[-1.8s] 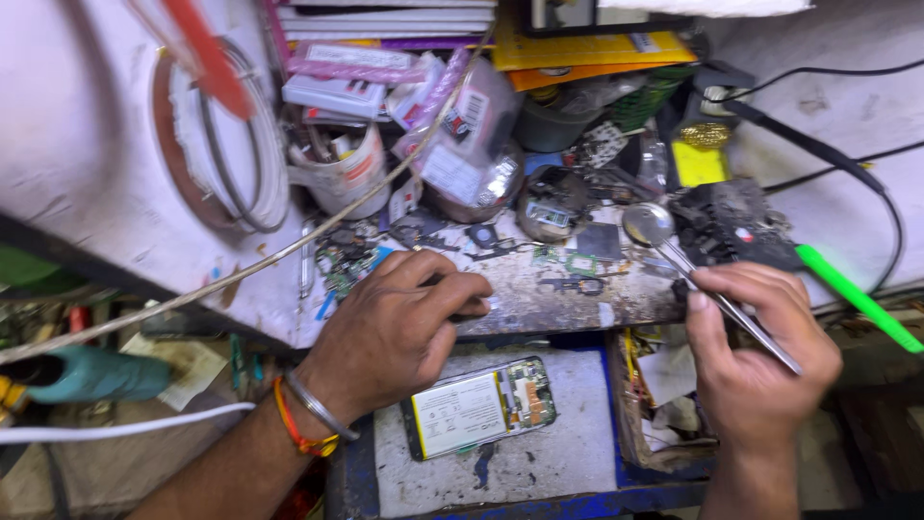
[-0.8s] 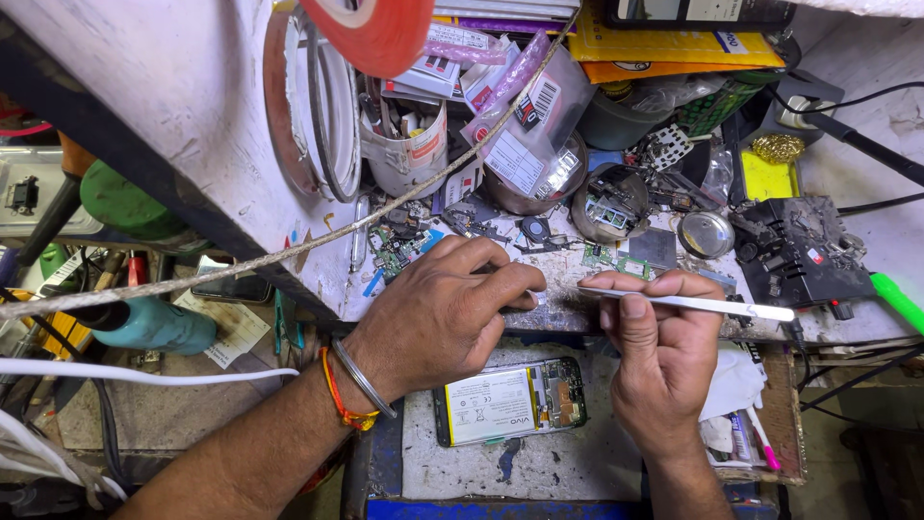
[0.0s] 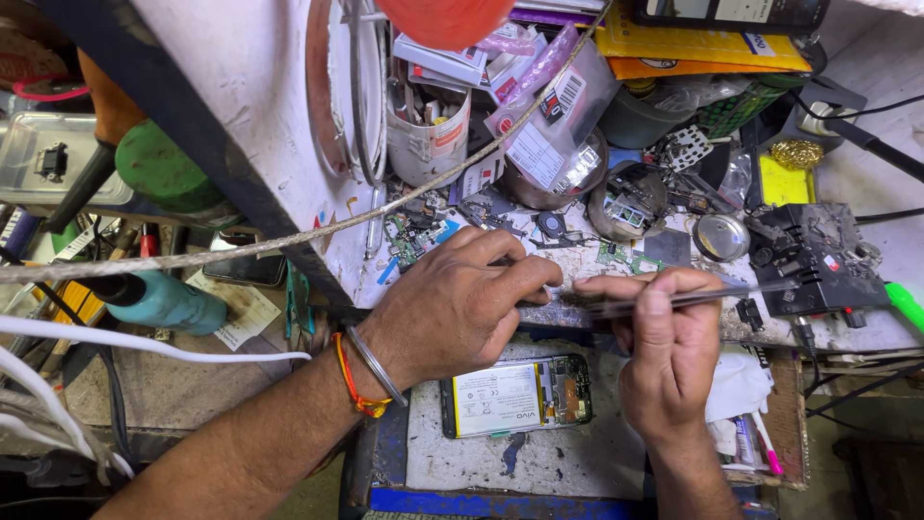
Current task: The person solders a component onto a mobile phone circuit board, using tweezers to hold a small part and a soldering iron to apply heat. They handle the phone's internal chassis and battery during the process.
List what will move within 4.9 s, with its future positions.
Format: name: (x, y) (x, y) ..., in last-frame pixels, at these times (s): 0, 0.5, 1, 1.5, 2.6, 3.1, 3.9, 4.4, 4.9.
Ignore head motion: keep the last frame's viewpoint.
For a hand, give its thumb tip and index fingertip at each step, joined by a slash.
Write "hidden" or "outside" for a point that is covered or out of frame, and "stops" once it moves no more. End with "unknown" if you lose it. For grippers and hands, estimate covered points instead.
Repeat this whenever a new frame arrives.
metal tweezers: (684, 298) (631, 304) (621, 311) (629, 308) (821, 429) (804, 426) (668, 386) (556, 353) (501, 278)
left hand: (508, 310)/(550, 278) (509, 309)/(546, 279) (509, 310)/(543, 280) (509, 311)/(542, 279) (512, 311)/(560, 277) (524, 316)/(575, 279) (596, 420)/(624, 373) (564, 363)/(580, 363) (536, 315)/(525, 272)
right hand: (654, 287)/(652, 285) (606, 303)/(607, 303) (590, 310)/(597, 305) (597, 303)/(600, 301) (806, 426)/(778, 420) (799, 422)/(760, 416) (668, 454)/(654, 427) (609, 446)/(594, 432) (922, 426)/(893, 400)

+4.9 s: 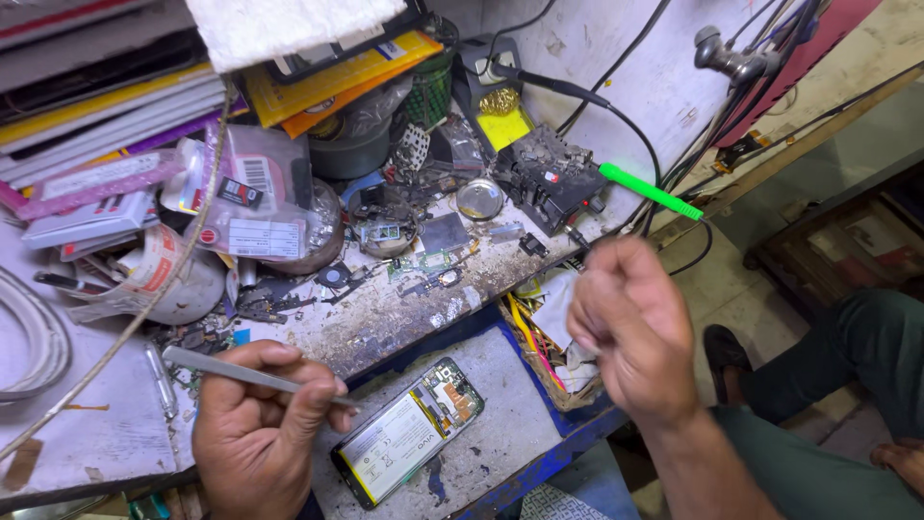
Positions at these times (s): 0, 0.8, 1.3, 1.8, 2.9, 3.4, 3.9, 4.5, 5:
metal tweezers: (260, 378) (243, 378) (209, 382) (223, 392) (227, 402) (230, 381) (266, 387) (274, 386) (274, 387)
black soldering iron: (556, 85) (701, 174) (781, 323) (713, 325) (631, 349) (552, 349) (529, 380) stops
left hand: (317, 386)/(287, 355) (331, 380)/(293, 347) (304, 360)/(264, 344) (287, 352)/(263, 323) (285, 356)/(263, 335) (273, 363)/(257, 346) (306, 379)/(291, 361) stops
right hand: (618, 285)/(600, 275) (743, 210)/(713, 181) (861, 364)/(814, 330) (797, 383)/(747, 337) (670, 362)/(620, 340) (470, 355)/(466, 331) (426, 376)/(429, 357) (423, 378)/(420, 352) (422, 378)/(417, 353)

